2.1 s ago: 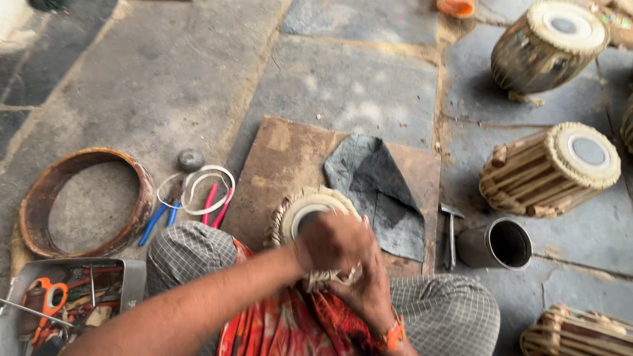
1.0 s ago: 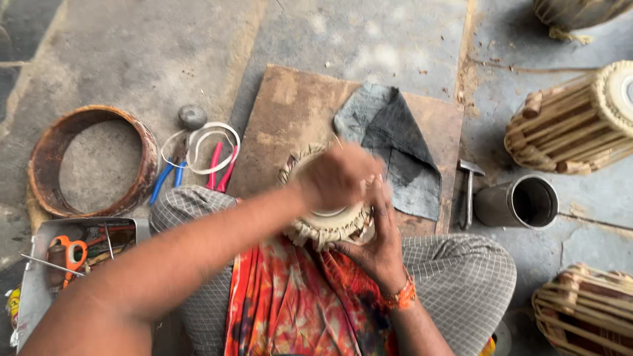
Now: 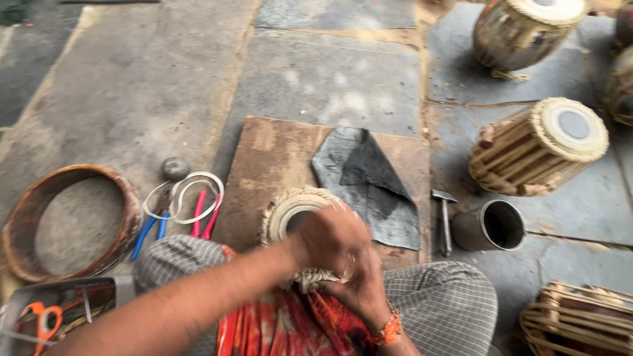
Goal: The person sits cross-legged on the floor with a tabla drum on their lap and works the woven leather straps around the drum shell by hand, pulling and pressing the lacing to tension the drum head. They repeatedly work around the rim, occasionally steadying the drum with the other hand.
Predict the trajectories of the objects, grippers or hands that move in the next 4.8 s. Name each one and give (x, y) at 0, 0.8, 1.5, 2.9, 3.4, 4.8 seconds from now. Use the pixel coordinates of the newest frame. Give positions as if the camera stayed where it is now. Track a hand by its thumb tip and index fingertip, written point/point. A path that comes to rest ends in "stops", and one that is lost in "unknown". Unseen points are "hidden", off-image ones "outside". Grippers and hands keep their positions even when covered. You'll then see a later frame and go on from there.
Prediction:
left hand: (353, 208)/(344, 198) (360, 211)/(344, 207) (361, 209)/(343, 204) (343, 235)/(337, 219) (350, 206)/(338, 200) (371, 205)/(349, 203)
right hand: (322, 270)/(348, 220) (318, 287)/(350, 228) (317, 287)/(355, 223) (327, 284)/(359, 219) (322, 285)/(359, 218) (328, 275)/(358, 220)

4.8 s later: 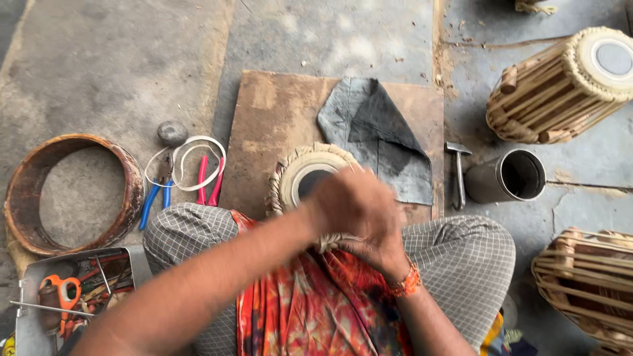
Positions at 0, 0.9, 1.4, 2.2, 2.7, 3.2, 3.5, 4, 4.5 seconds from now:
left hand: (382, 159)/(358, 158) (373, 162)/(362, 163) (354, 161)/(342, 163) (344, 184)/(335, 187) (349, 165)/(343, 168) (377, 179)/(372, 177) (354, 161)/(351, 160) (359, 158)/(348, 160) (367, 151)/(366, 107)
right hand: (339, 233)/(368, 176) (334, 242)/(365, 181) (337, 240)/(372, 174) (338, 237)/(371, 172) (334, 245)/(370, 173) (339, 244)/(365, 188) (338, 239)/(364, 179) (339, 240)/(373, 171) (342, 189)/(359, 161)

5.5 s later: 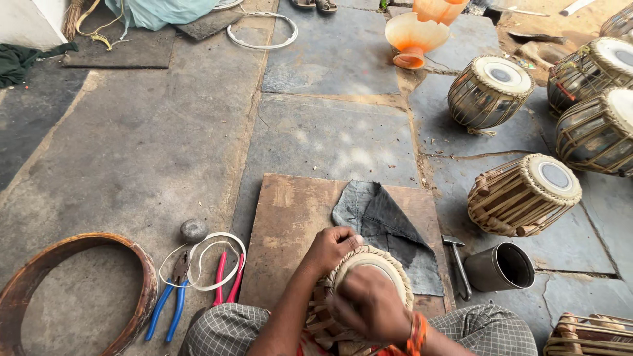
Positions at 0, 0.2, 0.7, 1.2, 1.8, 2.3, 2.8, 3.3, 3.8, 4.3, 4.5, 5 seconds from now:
small tabla drum with braided rim: (361, 295) (362, 292) (359, 313) (368, 310) (369, 311) (365, 323) (374, 315) (373, 315) (362, 308) (366, 303) (364, 312) (370, 299)
left hand: (359, 240)/(355, 246) (349, 234)/(347, 242) (368, 254)/(377, 258) (367, 256)/(372, 263) (376, 263)/(383, 266) (374, 257)/(379, 261) (376, 256)/(383, 264) (374, 253)/(380, 259) (364, 234)/(363, 242) (367, 247)/(377, 255) (368, 247)/(379, 250) (366, 239)/(375, 249)
right hand: (334, 290)/(348, 285) (339, 298)/(347, 287) (347, 310)/(356, 287) (342, 331)/(362, 316) (345, 345)/(372, 333) (346, 327)/(367, 310) (348, 341)/(361, 325) (347, 333)/(368, 317) (333, 289)/(353, 282) (333, 320)/(350, 309) (338, 296)/(348, 285) (341, 319)/(351, 306)

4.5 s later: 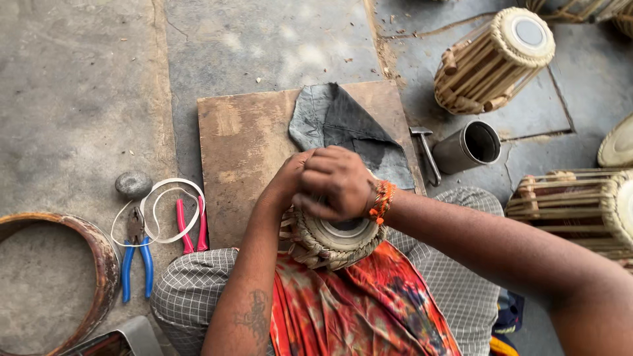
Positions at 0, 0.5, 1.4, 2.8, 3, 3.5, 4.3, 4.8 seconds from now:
small tabla drum with braided rim: (334, 222) (339, 208) (328, 208) (324, 212) (324, 206) (323, 221) (330, 215) (326, 226)
left hand: (327, 155)/(341, 156) (324, 147)/(337, 155) (315, 150)/(314, 152) (322, 158)/(320, 157) (320, 158)/(317, 156) (325, 161)/(326, 154) (324, 164)/(323, 166) (325, 164)/(328, 165)
right hand: (299, 216)/(309, 202) (308, 237)/(317, 223) (309, 239)/(317, 224) (299, 226)/(315, 215) (302, 248)/(311, 230) (299, 220)/(316, 205) (310, 261)/(325, 239) (296, 224)/(308, 208)

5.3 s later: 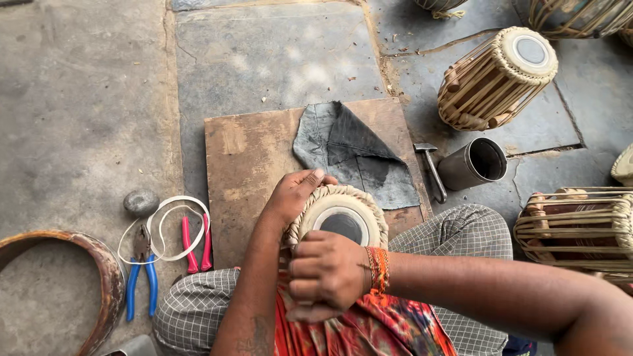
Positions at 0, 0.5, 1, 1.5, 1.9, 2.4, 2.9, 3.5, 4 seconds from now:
left hand: (319, 173)/(331, 182) (318, 172)/(331, 181) (317, 167)/(326, 175) (324, 171)/(334, 172) (319, 177)/(324, 181) (312, 175)/(306, 188) (309, 176)/(308, 190) (312, 174)/(308, 184) (327, 185)/(332, 184)
right hand: (292, 302)/(314, 274) (287, 243)/(304, 227) (297, 280)/(318, 262) (297, 243)/(310, 230) (295, 255)/(311, 242) (299, 241)/(310, 230) (286, 266)/(300, 251) (303, 243)/(321, 233) (317, 258)/(335, 247)

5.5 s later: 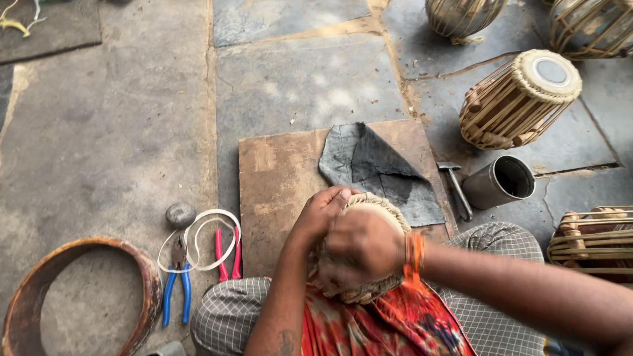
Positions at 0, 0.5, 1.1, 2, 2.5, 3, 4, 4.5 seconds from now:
left hand: (347, 191)/(357, 194) (347, 191)/(358, 195) (372, 13)/outside (353, 177)/(365, 182) (348, 177)/(362, 180) (345, 181)/(355, 189) (342, 180)/(350, 184) (342, 185)/(351, 194)
right hand: (327, 271)/(345, 256) (332, 250)/(346, 243) (335, 249)/(349, 245) (326, 275)/(342, 266) (329, 222)/(341, 218) (327, 269)/(336, 257) (318, 257)/(327, 244) (322, 265)/(332, 254)

